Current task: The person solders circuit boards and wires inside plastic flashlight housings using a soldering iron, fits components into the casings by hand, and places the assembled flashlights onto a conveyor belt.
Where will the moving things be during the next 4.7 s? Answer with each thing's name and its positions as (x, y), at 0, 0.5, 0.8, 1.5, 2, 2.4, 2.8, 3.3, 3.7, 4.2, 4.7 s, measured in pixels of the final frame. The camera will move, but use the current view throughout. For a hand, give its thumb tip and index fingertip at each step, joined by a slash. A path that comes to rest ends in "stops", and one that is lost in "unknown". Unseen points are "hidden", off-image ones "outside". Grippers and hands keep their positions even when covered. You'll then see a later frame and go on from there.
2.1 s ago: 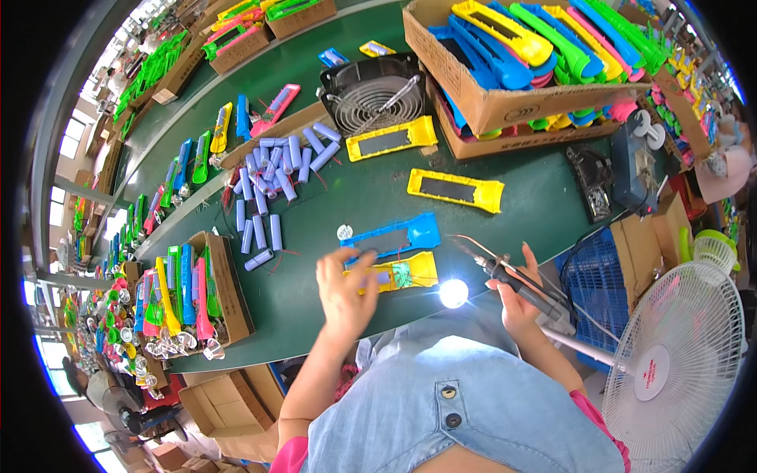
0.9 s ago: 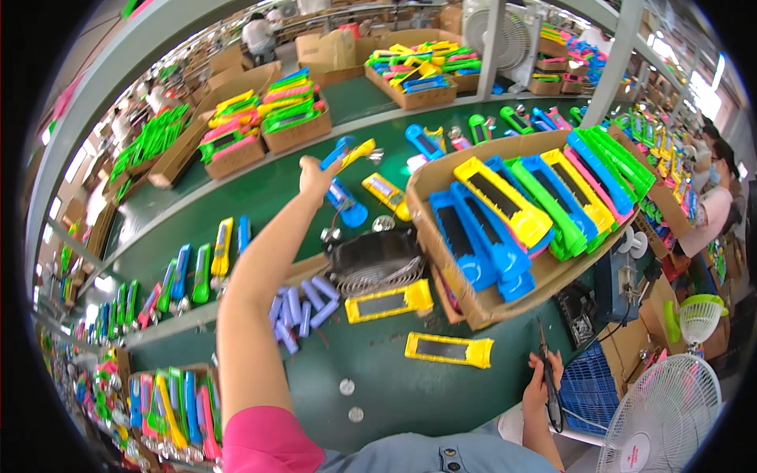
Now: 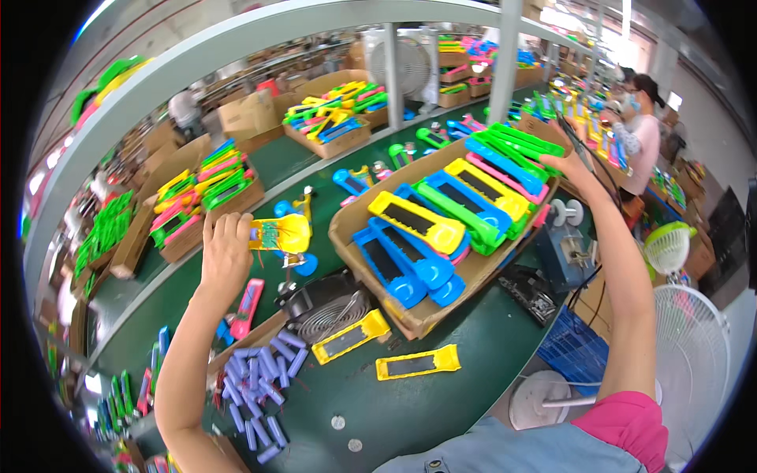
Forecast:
soldering iron: (582, 151) (568, 142) (556, 202) (440, 400) (428, 415) (435, 442) (432, 415) (425, 417) (437, 425) (438, 429) (439, 432)
yellow flashlight housing with circuit board: (274, 234) (384, 442) (384, 443) (382, 455) (390, 457) (390, 468) (390, 468) (390, 468) (390, 468) (390, 468) (384, 469)
green flashlight cover: (526, 142) (521, 115) (479, 186) (401, 395) (395, 412) (395, 442) (388, 443) (388, 443) (391, 443) stops
green flashlight cover: (517, 151) (507, 124) (473, 194) (400, 386) (395, 381) stops
green flashlight cover: (506, 160) (506, 160) (487, 189) (390, 379) (382, 370) stops
pink flashlight cover: hidden (501, 123) (449, 223) (388, 411) (391, 397) stops
left hand: (238, 248)/(247, 219) (359, 455)/(356, 436) (370, 463)/(362, 443) (415, 456)/(412, 450) (376, 456)/(374, 451) (357, 452)/(357, 449) (362, 453)/(362, 453) (362, 452)/(363, 452) (362, 452)/(364, 452) (361, 455)/(361, 453) (404, 466)/(409, 459)
right hand: (543, 162)/(561, 124) (537, 152)/(541, 131) (507, 241)/(531, 187) (444, 411)/(435, 402) (435, 415)/(421, 413) (442, 444)/(429, 443) (420, 427)/(416, 420) (411, 429)/(407, 424) (431, 436)/(427, 424) (441, 435)/(432, 428) (439, 436)/(433, 428)

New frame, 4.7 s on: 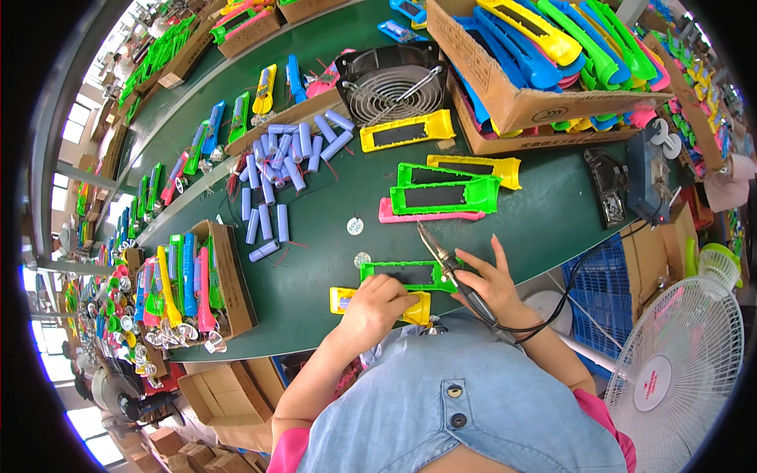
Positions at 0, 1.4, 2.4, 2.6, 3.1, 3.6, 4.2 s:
soldering iron: (461, 284) (487, 254) (446, 279) (451, 275) (491, 302) (486, 295) (493, 292)
yellow flashlight housing with circuit board: (381, 304) (385, 299) (395, 290) stops
green flashlight cover: (408, 276) (398, 268) (396, 255) stops
left hand: (404, 309)/(414, 301) (401, 272)/(403, 271) (394, 302)/(399, 291) (402, 305)/(402, 296) (402, 300)/(398, 297) (397, 299)/(395, 296) (395, 297)/(394, 294)
right hand: (457, 290)/(459, 274) (467, 262)/(465, 253) (433, 307)/(434, 261) (437, 301)/(433, 254) (475, 307)/(480, 294) (466, 298)/(469, 284) (476, 294)/(479, 279)

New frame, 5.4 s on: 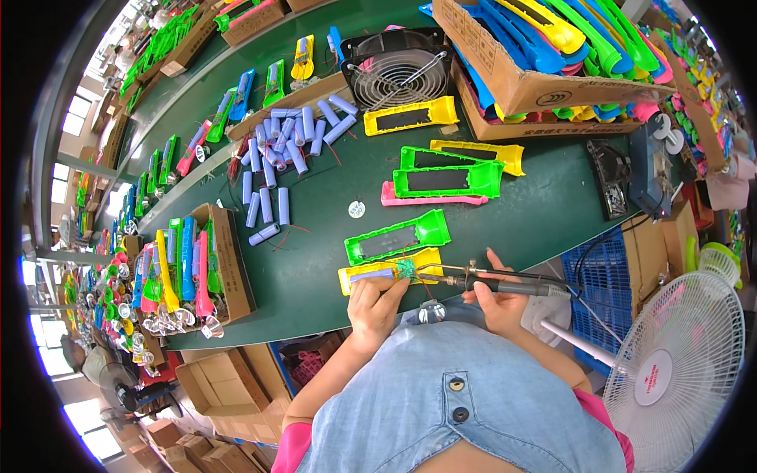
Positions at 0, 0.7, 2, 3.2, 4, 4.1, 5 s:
soldering iron: (491, 285) (490, 289) (555, 258) (564, 261) (496, 211) (492, 208) (463, 269)
yellow flashlight housing with circuit board: (390, 272) (390, 272) (390, 273) (409, 6) stops
green flashlight cover: (396, 239) (396, 239) (385, 245) (397, 0) stops
green flashlight cover: (446, 180) (446, 180) (446, 180) (446, 180) (446, 180) (443, 181) (415, 235)
pink flashlight housing with circuit board: hidden hidden (404, 28) (406, 56) (334, 256) (377, 282) (391, 275)
left hand: (402, 291)/(405, 283) (399, 296)/(403, 284) (339, 274)/(337, 259) (426, 52)/(425, 33) (297, 229)/(288, 230) (344, 261)/(338, 264) (396, 292)/(403, 276)
right hand: (474, 290)/(479, 272) (467, 292)/(471, 278) (542, 253)/(550, 242) (553, 249)/(563, 242) (501, 218)/(493, 204) (494, 209)/(484, 189) (461, 276)/(457, 256)

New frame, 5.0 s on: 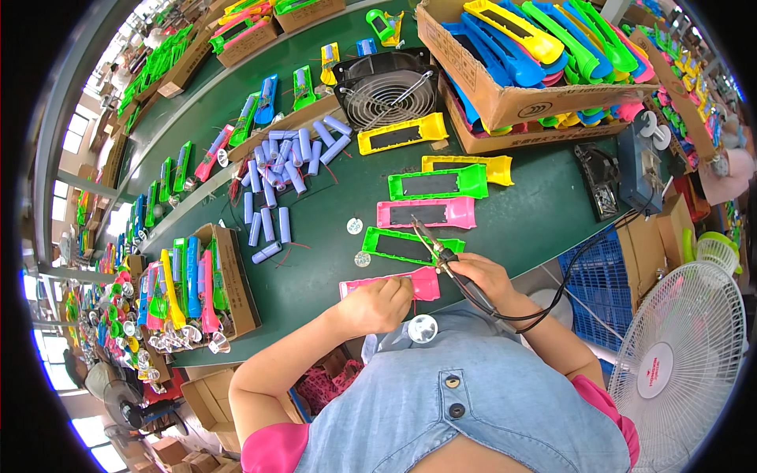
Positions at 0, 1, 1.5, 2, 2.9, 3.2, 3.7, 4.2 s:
soldering iron: (459, 278) (446, 294) (429, 289) (428, 288) (440, 277) (424, 285) (423, 284) (455, 283)
right hand: (458, 285)/(453, 266) (436, 326)/(438, 283) (420, 306)/(414, 273) (419, 297)/(413, 274) (427, 293)/(427, 259) (422, 303)/(417, 265) (417, 298)/(414, 263) (440, 297)/(442, 271)

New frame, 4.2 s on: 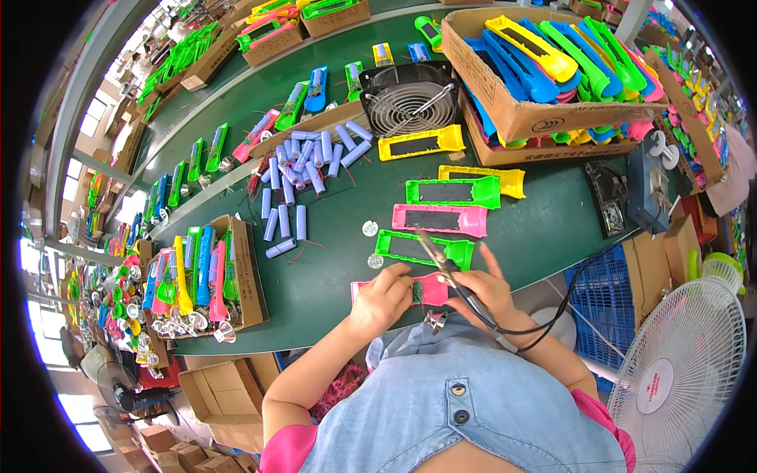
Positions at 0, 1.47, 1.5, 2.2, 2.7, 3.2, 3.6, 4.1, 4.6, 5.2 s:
soldering iron: (464, 290) (455, 263) (455, 263) (490, 285) (479, 285) (462, 279) (490, 298) (498, 269) (493, 269) (455, 299)
green flashlight cover: (423, 250) (404, 275) (404, 275) (425, 275) (421, 271) (418, 270) (406, 270) stops
left hand: (407, 292)/(412, 280) (378, 274)/(378, 275) (378, 274)/(378, 275) (381, 275)/(383, 276) (377, 274)/(378, 271) (416, 300)/(423, 291) (407, 277)/(408, 277) stops
right hand: (449, 303)/(452, 276) (438, 270)/(436, 263) (437, 270)/(436, 263) (468, 290)/(475, 270) (461, 291)/(467, 268) (454, 290)/(457, 267) (460, 295)/(467, 275) (477, 276)/(479, 263) (473, 277)/(474, 266) (433, 328)/(442, 278)

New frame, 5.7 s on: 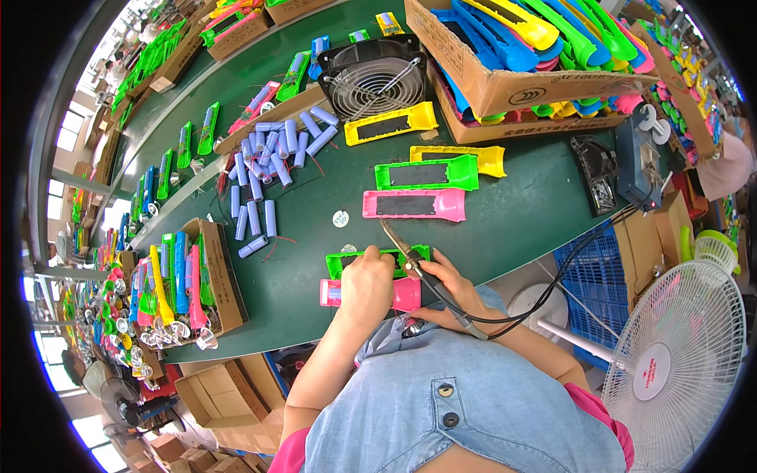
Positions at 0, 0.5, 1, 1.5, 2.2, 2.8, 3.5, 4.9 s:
soldering iron: (435, 287) (445, 267) (474, 294) (473, 285) (478, 289) (471, 296) (475, 302) (539, 260)
pink flashlight housing with circuit board: (371, 293) (377, 279) stops
left hand: (385, 269)/(386, 267) (379, 305)/(388, 289) (387, 291)/(381, 289) (382, 290)/(380, 286) (380, 288)/(379, 285) (323, 318)/(325, 301) (386, 301)/(388, 288) (326, 260)/(332, 235)
right hand: (413, 320)/(419, 265) (425, 292)/(415, 242) (455, 302)/(461, 285) (451, 290)/(455, 274) (456, 293)/(462, 277) (452, 295)/(453, 281) (456, 302)/(459, 287) (526, 256)/(533, 244)

